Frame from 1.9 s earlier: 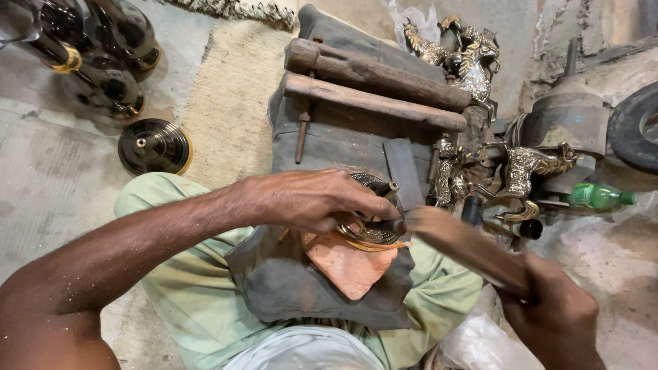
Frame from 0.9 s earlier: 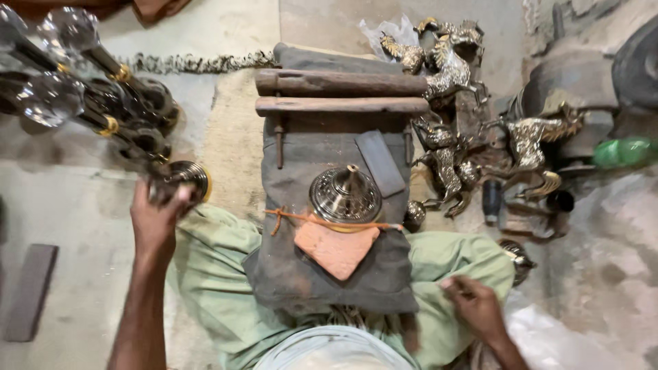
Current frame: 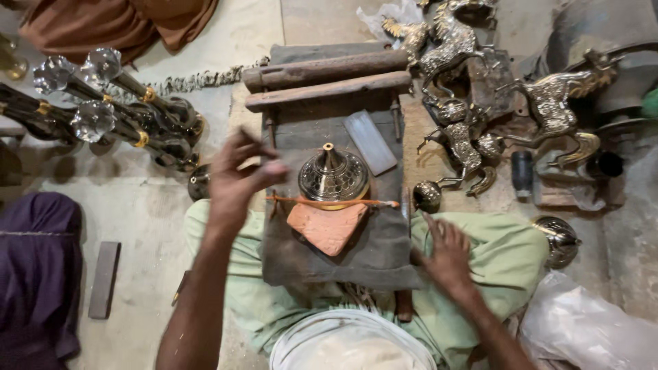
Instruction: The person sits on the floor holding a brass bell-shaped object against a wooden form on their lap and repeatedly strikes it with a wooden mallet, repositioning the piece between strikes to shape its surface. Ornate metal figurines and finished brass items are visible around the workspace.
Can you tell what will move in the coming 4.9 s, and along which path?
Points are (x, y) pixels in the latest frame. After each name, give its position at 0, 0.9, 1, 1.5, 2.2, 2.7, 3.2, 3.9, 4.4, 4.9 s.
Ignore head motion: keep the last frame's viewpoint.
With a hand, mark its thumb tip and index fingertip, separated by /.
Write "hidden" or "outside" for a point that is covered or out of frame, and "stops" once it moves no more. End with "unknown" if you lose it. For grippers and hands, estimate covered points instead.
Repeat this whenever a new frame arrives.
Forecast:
wooden mallet stick: (404, 304) (409, 131) (420, 95) (388, 97) (352, 103) (347, 94) (368, 98) (382, 64) (375, 93) (418, 95)
dark metal chisel: hidden (351, 149) (351, 146) (348, 143) (321, 159) (327, 153) (341, 152) stops
left hand: (276, 166)/(258, 135) (318, 173)/(357, 130) (318, 175)/(354, 128) (323, 168)/(346, 124) (338, 170)/(313, 144) (340, 165)/(321, 140) (336, 169)/(340, 132) (334, 171)/(334, 129) (329, 173)/(336, 129) (339, 168)/(342, 147)
right hand: (412, 242)/(422, 202) (463, 157)/(471, 134) (448, 148)/(460, 122) (446, 145)/(450, 119) (448, 116)/(435, 91) (455, 110)/(441, 83) (465, 128)/(450, 95) (461, 133)/(444, 104) (465, 142)/(453, 108) (468, 156)/(480, 113)

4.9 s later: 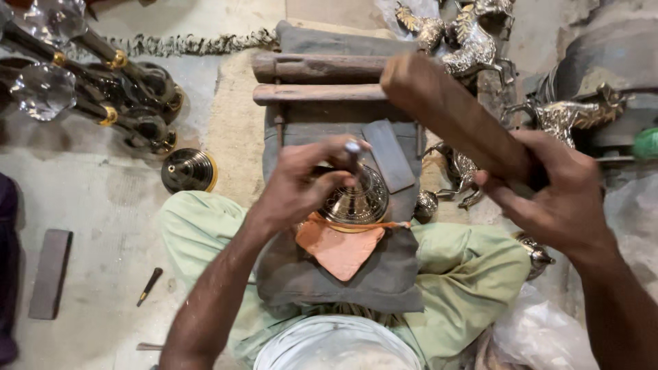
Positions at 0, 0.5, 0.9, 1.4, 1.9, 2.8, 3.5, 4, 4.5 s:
wooden mallet stick: (463, 123) (495, 148) (500, 141) (653, 127) outside (536, 4) (622, 0) (618, 12) (588, 58)
dark metal chisel: (353, 159) (383, 171) (389, 166) (404, 176) (408, 170) (388, 135) (386, 141) (400, 144) (395, 143)
left hand: (346, 177)/(355, 157) (358, 177)/(398, 147) (362, 173)/(398, 138) (375, 184)/(416, 161) (375, 178)/(415, 151) (383, 165)/(389, 118) (382, 165)/(393, 120) (388, 170)/(407, 122) (384, 168)/(400, 126)
right hand: (480, 179)/(499, 137) (550, 145)/(562, 128) (574, 160)/(562, 120) (583, 147)/(608, 134) (591, 137)/(590, 131) (553, 90)/(554, 34) (574, 102)/(611, 52) (569, 114)/(585, 78) (560, 125)/(573, 99)

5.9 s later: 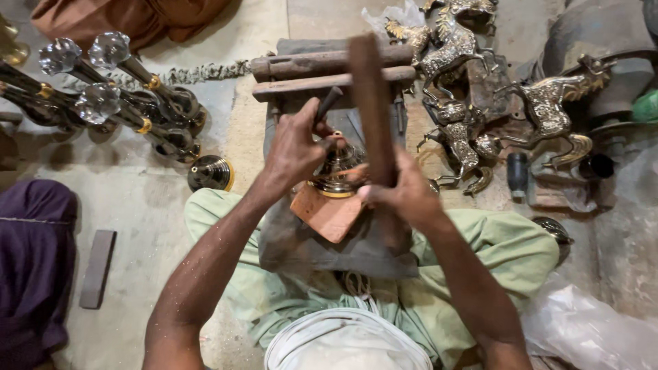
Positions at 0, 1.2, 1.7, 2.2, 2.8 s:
wooden mallet stick: (376, 128) (455, 68) (433, 80) (387, 97) (378, 55)
dark metal chisel: (326, 106) (347, 135) (342, 136) (314, 144) (316, 136)
left hand: (343, 137)/(322, 123) (320, 156)/(345, 111) (322, 155)/(339, 114) (325, 158)/(298, 123) (328, 157)/(307, 122)
right hand: (364, 195)/(367, 149) (460, 122)/(468, 88) (464, 114)/(470, 78) (450, 93)/(429, 61) (449, 91)/(433, 51)

